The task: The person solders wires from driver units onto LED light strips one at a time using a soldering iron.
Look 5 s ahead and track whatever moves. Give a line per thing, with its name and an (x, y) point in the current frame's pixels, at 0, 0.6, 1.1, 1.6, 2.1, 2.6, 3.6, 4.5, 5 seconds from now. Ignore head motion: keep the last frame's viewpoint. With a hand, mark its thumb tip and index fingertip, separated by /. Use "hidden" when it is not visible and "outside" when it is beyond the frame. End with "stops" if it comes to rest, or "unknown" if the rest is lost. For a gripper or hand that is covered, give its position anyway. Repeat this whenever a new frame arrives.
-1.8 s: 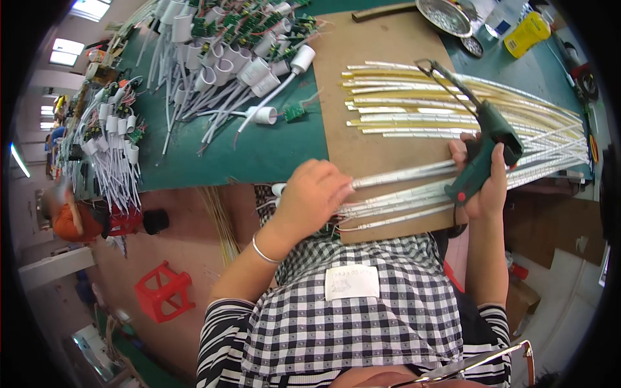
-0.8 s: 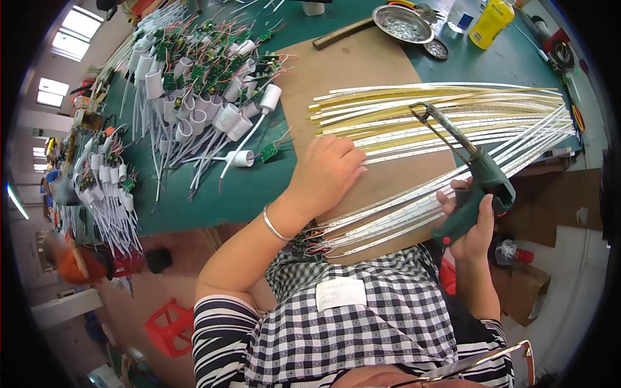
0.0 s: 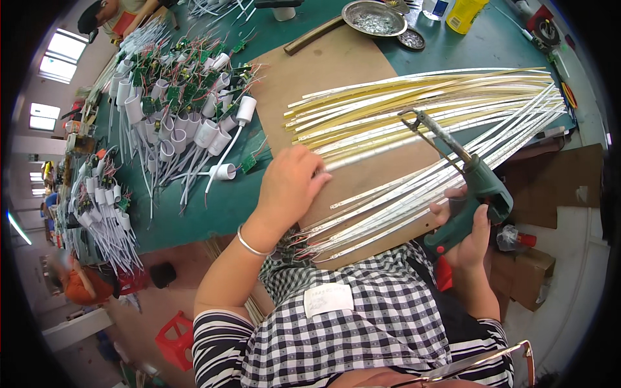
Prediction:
green soldering gun: (480, 178) (478, 180) (476, 184) (465, 185) (460, 190) (448, 225) (425, 250) (424, 250) (436, 241)
driver unit with white cap and cable: (223, 172) (223, 172) (223, 172) (226, 169) (229, 167) (259, 200) stops
white LED strip: (417, 139) (420, 149) (413, 159) stops
left hand: (328, 180)/(319, 174) (329, 201)/(330, 194) (320, 186)/(315, 180) (269, 161)/(259, 143) (267, 154)/(263, 152) (321, 217)/(320, 217) (325, 217)/(325, 214) stops
right hand: (486, 206)/(463, 184) (481, 208)/(460, 187) (480, 213)/(458, 192) (471, 214)/(451, 190) (466, 218)/(447, 193) (447, 252)/(430, 230) (412, 277)/(413, 253) (412, 273)/(418, 244) (421, 271)/(421, 245)

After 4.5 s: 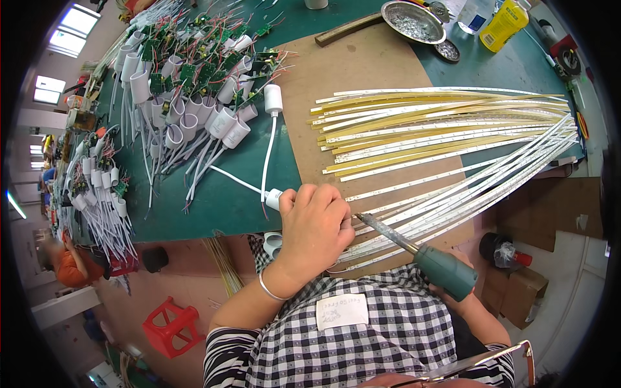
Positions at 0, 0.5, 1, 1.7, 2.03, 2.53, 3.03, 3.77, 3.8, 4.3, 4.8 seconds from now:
green soldering gun: (434, 262) (448, 255) (447, 251) (446, 249) (448, 249) (439, 254) (436, 255) (431, 256) (430, 255) (442, 253) (434, 256)
right hand: (419, 284)/(429, 256) (433, 284)/(432, 257) (435, 280)/(431, 251) (438, 275)/(430, 254) (441, 276)/(431, 246) (426, 284)/(427, 247) (423, 281)/(423, 259) (418, 285)/(421, 256) (417, 285)/(421, 256) (431, 278)/(428, 265) (421, 283)/(423, 256)

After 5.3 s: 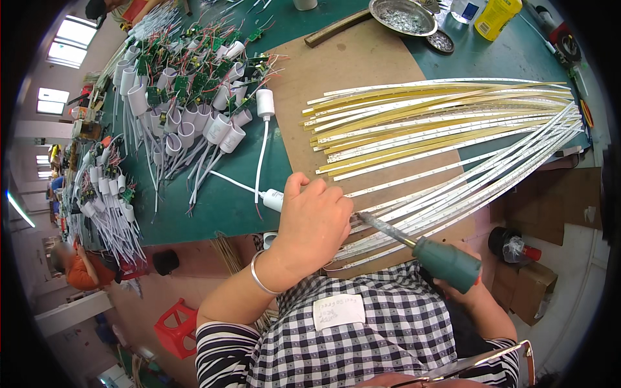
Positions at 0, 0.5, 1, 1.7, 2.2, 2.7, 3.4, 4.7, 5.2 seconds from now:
green soldering gun: (434, 255) (471, 232) (478, 226) (482, 227) (488, 223) (482, 213) (480, 216) (445, 247) (437, 251)
driver unit with white cap and cable: (274, 200) (274, 200) (274, 200) (272, 204) (266, 224) stops
driver unit with white cap and cable: (265, 103) (265, 103) (265, 103) (265, 103) (265, 103) (258, 161) (250, 176) (263, 205) (263, 205)
left hand: (341, 217)/(341, 216) (341, 216)/(341, 217) (341, 217)/(341, 216) (324, 216)/(326, 203) (292, 200)/(277, 185) (207, 195)/(208, 188) (289, 160)/(290, 151) (332, 206)/(333, 203) (334, 210)/(334, 207)
right hand: (427, 280)/(435, 248) (468, 263)/(449, 230) (475, 257)/(456, 226) (480, 257)/(464, 225) (480, 252)/(466, 226) (480, 243)/(462, 217) (478, 247)/(457, 219) (436, 277)/(430, 245) (423, 280)/(425, 260)

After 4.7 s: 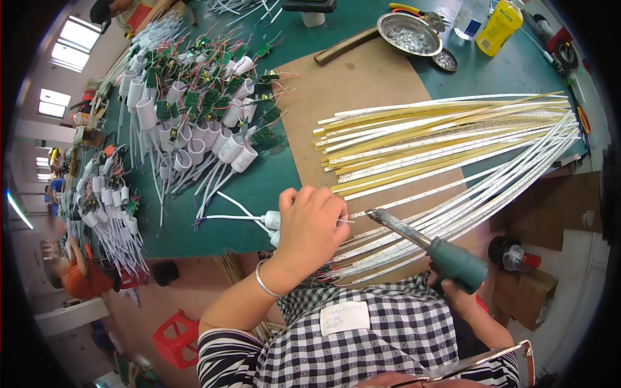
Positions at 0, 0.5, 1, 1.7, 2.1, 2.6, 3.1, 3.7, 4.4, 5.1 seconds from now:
green soldering gun: (445, 256) (438, 261) (431, 255) (432, 258) (444, 257) (438, 258) (438, 257) (434, 258) (437, 257) (470, 244)
right hand: (438, 285)/(431, 255) (425, 288)/(427, 269) (420, 290)/(423, 264) (419, 292)/(424, 264) (425, 290)/(430, 267) (423, 288)/(427, 269) (423, 287)/(427, 268) (419, 290)/(427, 263) (421, 286)/(424, 265) (463, 274)/(450, 242)

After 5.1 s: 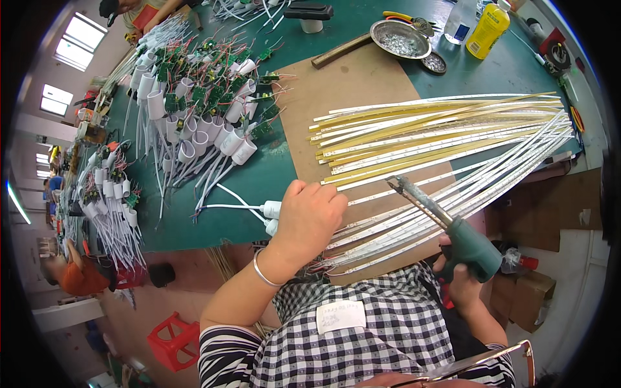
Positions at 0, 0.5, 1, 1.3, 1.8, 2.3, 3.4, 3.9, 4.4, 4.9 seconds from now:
green soldering gun: (465, 238) (466, 234) (464, 234) (468, 230) (489, 170) (473, 156) (493, 164) (497, 164) (496, 162) (501, 170)
driver unit with white cap and cable: (274, 228) (274, 228) (274, 228) (274, 228) (262, 235) (262, 247) hidden hidden hidden hidden
driver unit with white cap and cable: (273, 210) (273, 209) (271, 209) (273, 210) (256, 232) (256, 248) hidden hidden hidden hidden
white LED strip: (439, 192) (439, 192) (439, 192) (439, 192) (426, 207) (424, 213) hidden hidden hidden hidden
white LED strip: (440, 177) (440, 177) (440, 177) (433, 188) (427, 200) (421, 207) hidden hidden hidden hidden
bunch of white and yellow LED strips: (424, 150) (424, 150) (424, 150) (424, 150) (424, 150) (424, 150) (428, 136) (428, 160) (425, 164) (410, 181)
left hand: (335, 210)/(335, 211) (336, 209)/(336, 206) (338, 211)/(335, 207) (329, 232)/(333, 224) (315, 242)/(323, 232) (317, 261)/(311, 230) (351, 161)/(366, 140) (334, 194)/(349, 167) (347, 234)/(350, 185) (310, 214)/(309, 207)
right hand: (459, 268)/(445, 238) (463, 264)/(450, 233) (458, 263)/(451, 231) (465, 259)/(453, 228) (497, 194)/(471, 178) (485, 171)/(457, 163) (501, 184)/(476, 170) (504, 185)/(478, 169) (504, 184)/(479, 170) (510, 193)/(484, 173)

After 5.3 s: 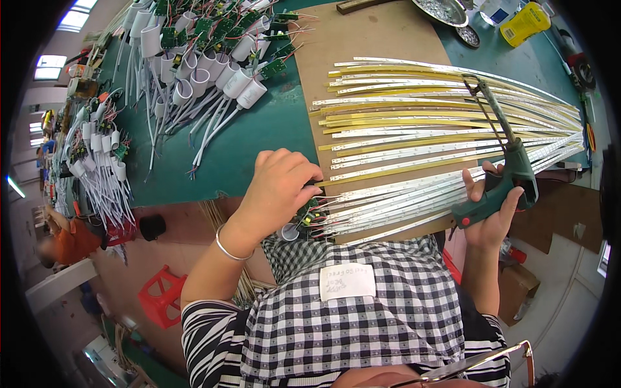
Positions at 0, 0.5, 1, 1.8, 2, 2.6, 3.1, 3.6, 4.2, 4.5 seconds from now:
green soldering gun: (517, 163) (513, 165) (509, 163) (507, 168) (507, 168) (506, 168) (505, 167) stops
left hand: (315, 190)/(314, 181) (312, 184)/(310, 184) (333, 180)/(324, 177) (323, 164)/(331, 160) (323, 159)/(328, 152) (321, 147)/(317, 140) (319, 157)/(314, 149) (320, 157)/(317, 152) (320, 157)/(315, 154) (319, 156)/(311, 152)
right hand: (522, 191)/(498, 163) (518, 192)/(494, 165) (516, 190)/(491, 166) (512, 195)/(488, 171) (512, 195)/(489, 171) (511, 193)/(488, 169) (510, 194)/(487, 170) (506, 193)/(483, 170) stops

